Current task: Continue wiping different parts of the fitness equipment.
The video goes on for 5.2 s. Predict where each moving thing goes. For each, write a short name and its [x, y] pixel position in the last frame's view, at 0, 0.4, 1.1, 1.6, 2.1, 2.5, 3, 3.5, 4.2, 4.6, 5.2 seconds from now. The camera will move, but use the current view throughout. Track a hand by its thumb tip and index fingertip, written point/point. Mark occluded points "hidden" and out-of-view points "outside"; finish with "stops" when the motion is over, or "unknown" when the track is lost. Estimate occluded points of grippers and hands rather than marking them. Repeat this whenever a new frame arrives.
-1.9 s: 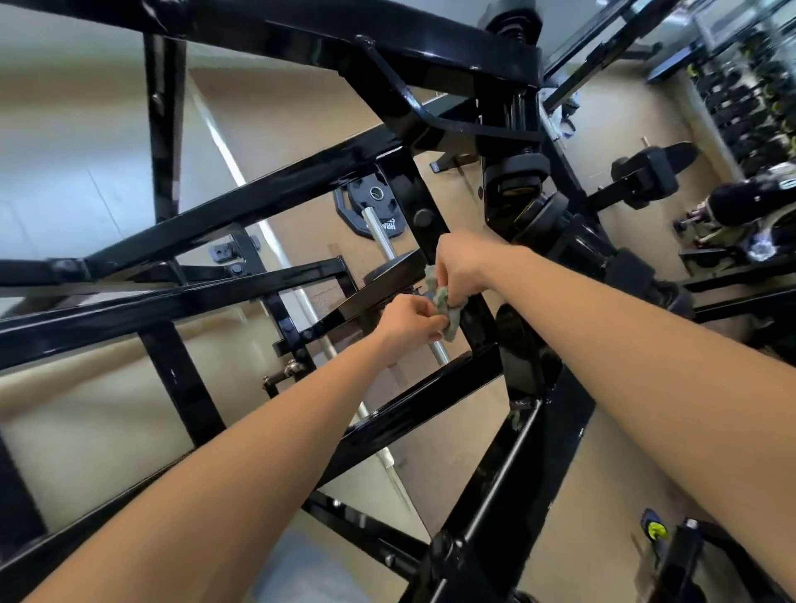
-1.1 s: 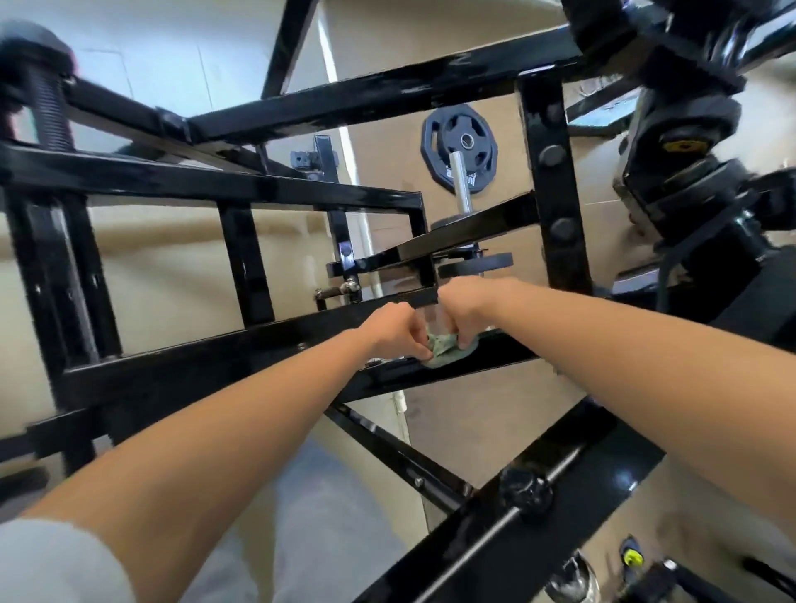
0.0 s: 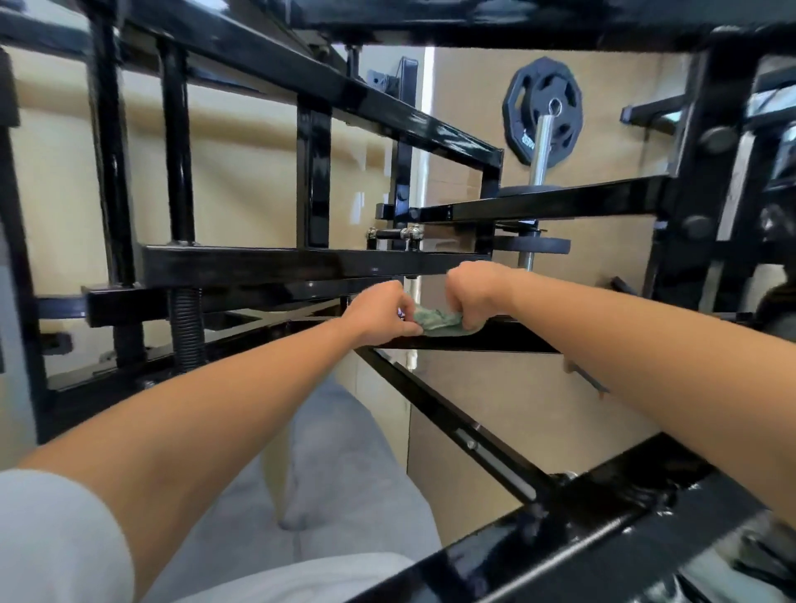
small gray-green cloth: [438, 322] [508, 268] outside outside outside [741, 601] [691, 430] [684, 354] [539, 349] [474, 346] [593, 350]
left hand: [422, 331]/[406, 327] [466, 297]/[443, 277] unknown
right hand: [468, 324]/[467, 317] [523, 264]/[531, 239] outside outside outside outside [713, 417]/[697, 412] [689, 367]/[692, 339] [542, 354]/[541, 340] [477, 356]/[462, 339] [603, 351]/[602, 339]

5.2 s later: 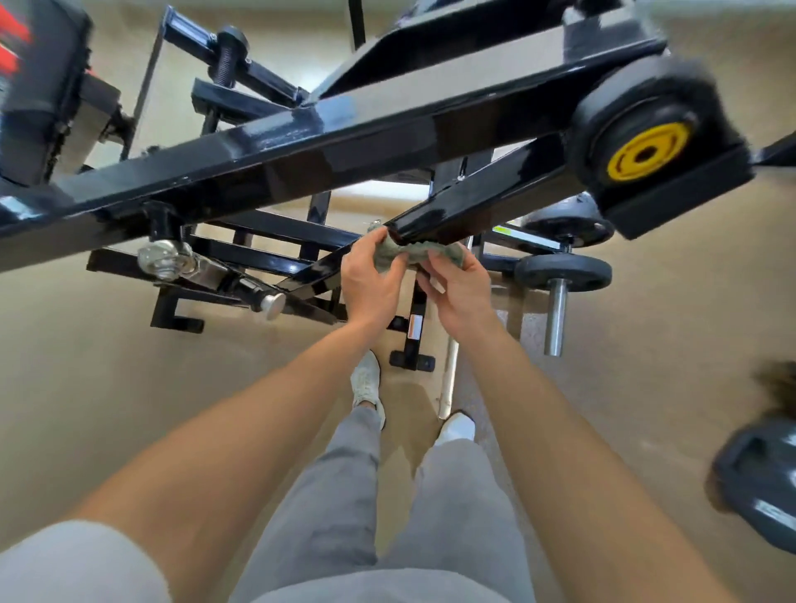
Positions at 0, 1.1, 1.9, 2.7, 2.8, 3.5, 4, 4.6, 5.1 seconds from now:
small gray-green cloth: [419, 252] [394, 338] [255, 303] [301, 324] [310, 325] [333, 329] [323, 332] [319, 314] [342, 319]
left hand: [403, 256]/[388, 232] [374, 341]/[375, 334] [234, 298]/[234, 279] [296, 310]/[298, 304] [303, 311]/[305, 305] [326, 323]/[325, 323] [314, 324]/[313, 323] [303, 316]/[306, 311] [326, 323]/[332, 319]
right hand: [429, 253]/[435, 245] [400, 345]/[403, 335] [262, 306]/[273, 295] [306, 321]/[302, 312] [314, 322]/[312, 312] [341, 325]/[333, 329] [332, 334]/[327, 328] [310, 317]/[319, 303] [333, 320]/[347, 310]

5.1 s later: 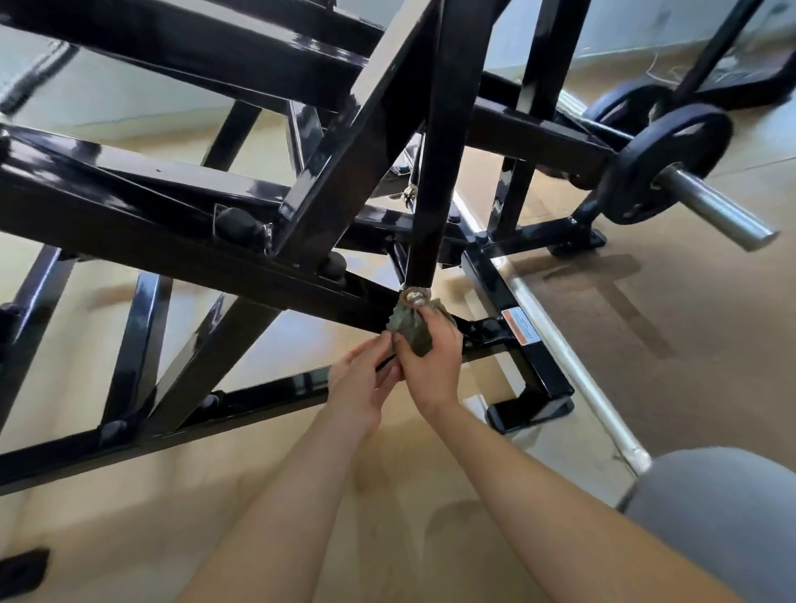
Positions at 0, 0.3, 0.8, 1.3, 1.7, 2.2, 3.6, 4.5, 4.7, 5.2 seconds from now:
small gray-green cloth: [415, 323] [433, 331] [459, 340] [408, 339] [384, 336] [330, 321] [187, 422] [274, 400] [304, 412] [365, 392]
left hand: [391, 334]/[391, 338] [418, 341]/[421, 347] [453, 348]/[448, 344] [379, 338]/[376, 338] [332, 334]/[333, 326] [313, 332]/[301, 322] [176, 424]/[155, 384] [252, 368]/[255, 370] [277, 393]/[273, 374] [357, 384]/[353, 373]
right hand: [395, 336]/[417, 305] [421, 345]/[435, 315] [454, 349]/[455, 322] [407, 341]/[409, 314] [386, 354]/[395, 303] [354, 344]/[341, 304] [213, 427]/[189, 400] [280, 424]/[275, 396] [318, 410]/[310, 399] [406, 390]/[408, 370]

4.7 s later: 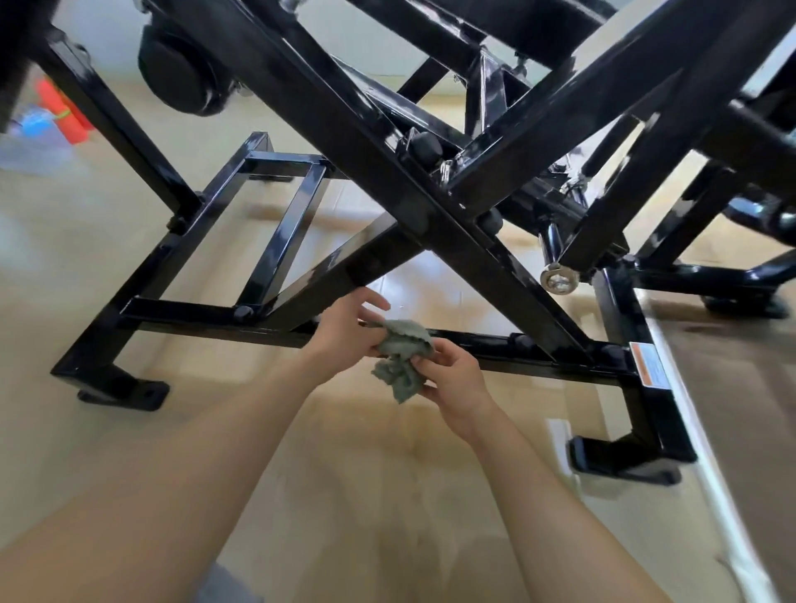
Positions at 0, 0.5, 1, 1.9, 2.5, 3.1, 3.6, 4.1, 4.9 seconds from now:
small gray-green cloth: [402, 356] [461, 363] [485, 347] [369, 333] [475, 347] [438, 384] [481, 374] [395, 365] [363, 365]
left hand: [384, 329]/[387, 311] [455, 352]/[456, 340] [496, 359]/[500, 341] [376, 349]/[375, 326] [484, 366]/[488, 338] [437, 375]/[429, 383] [474, 363]/[472, 368] [391, 354]/[385, 356] [362, 358]/[358, 364]
right hand: [414, 360]/[409, 347] [503, 376]/[512, 359] [552, 349]/[563, 313] [526, 335]/[560, 319] [534, 345]/[564, 321] [538, 355]/[564, 322] [556, 364]/[565, 322] [531, 366]/[567, 324] [530, 365]/[566, 324]

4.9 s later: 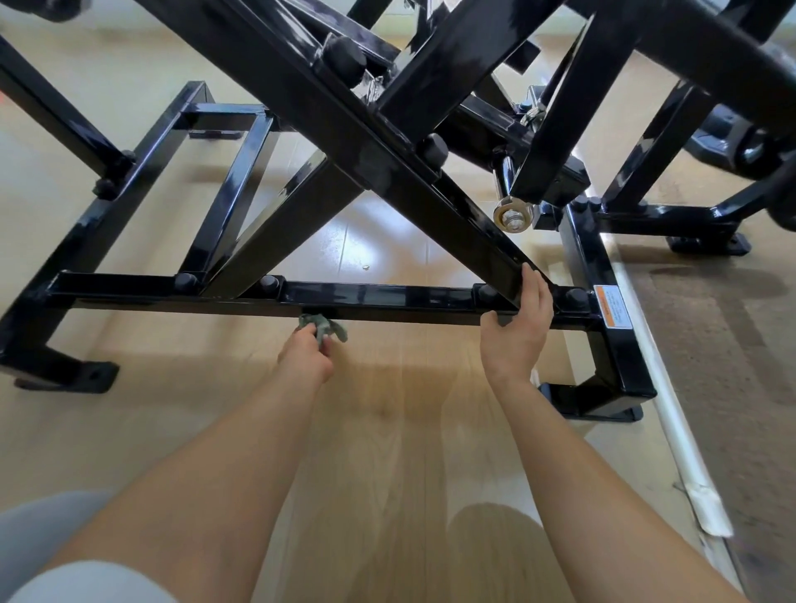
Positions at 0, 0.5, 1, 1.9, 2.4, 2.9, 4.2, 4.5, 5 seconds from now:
small gray-green cloth: [322, 328] [331, 328] [425, 337] [434, 339] [440, 348] [439, 330] [481, 327] [612, 320] [623, 333]
left hand: [320, 321]/[317, 328] [298, 315]/[333, 315] [375, 313]/[419, 324] [419, 323]/[427, 332] [445, 351]/[452, 339] [411, 340]/[417, 297] [441, 341]/[417, 300] [481, 338]/[467, 295] [513, 355]/[508, 335]
right hand: [493, 314]/[527, 269] [492, 316]/[527, 267] [502, 319]/[527, 268] [442, 352]/[465, 325] [444, 354]/[447, 343] [449, 337]/[446, 324] [491, 324]/[488, 313] [609, 312]/[598, 301] [636, 349]/[614, 331]

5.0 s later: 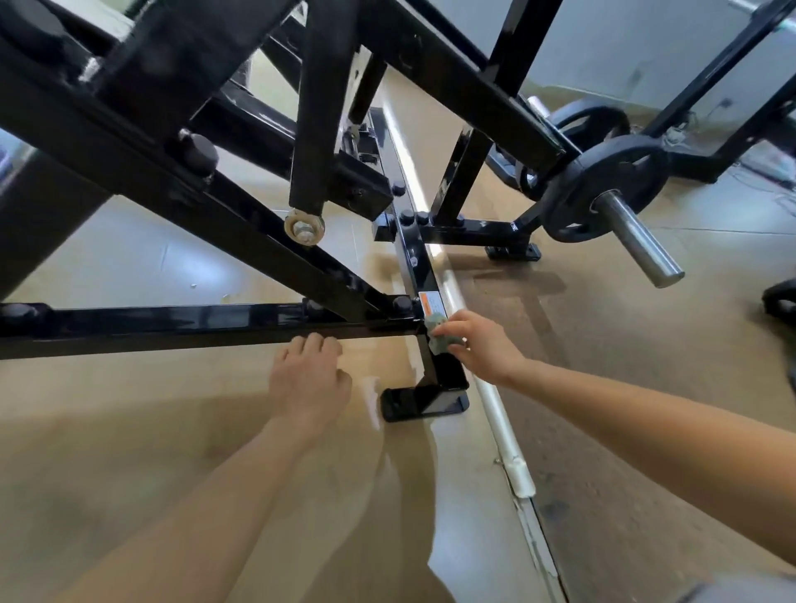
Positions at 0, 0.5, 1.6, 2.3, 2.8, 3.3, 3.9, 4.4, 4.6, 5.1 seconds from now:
small gray-green cloth: [440, 334] [419, 276] [427, 299] [464, 338] [478, 374] [434, 349] [452, 349] [401, 351] [418, 357] [418, 391]
left hand: [341, 367]/[337, 348] [378, 320]/[367, 296] [381, 317]/[365, 294] [392, 317]/[371, 298] [389, 319]/[370, 301] [377, 316]/[365, 304] [453, 336]/[452, 325] [405, 345]/[393, 337] [421, 357]/[415, 348] [420, 383]/[415, 376]
right hand: [451, 347]/[434, 333] [426, 285]/[421, 267] [431, 307]/[424, 296] [466, 344]/[460, 325] [485, 374]/[469, 363] [445, 372]/[425, 367] [455, 350]/[461, 334] [451, 377]/[443, 348] stops

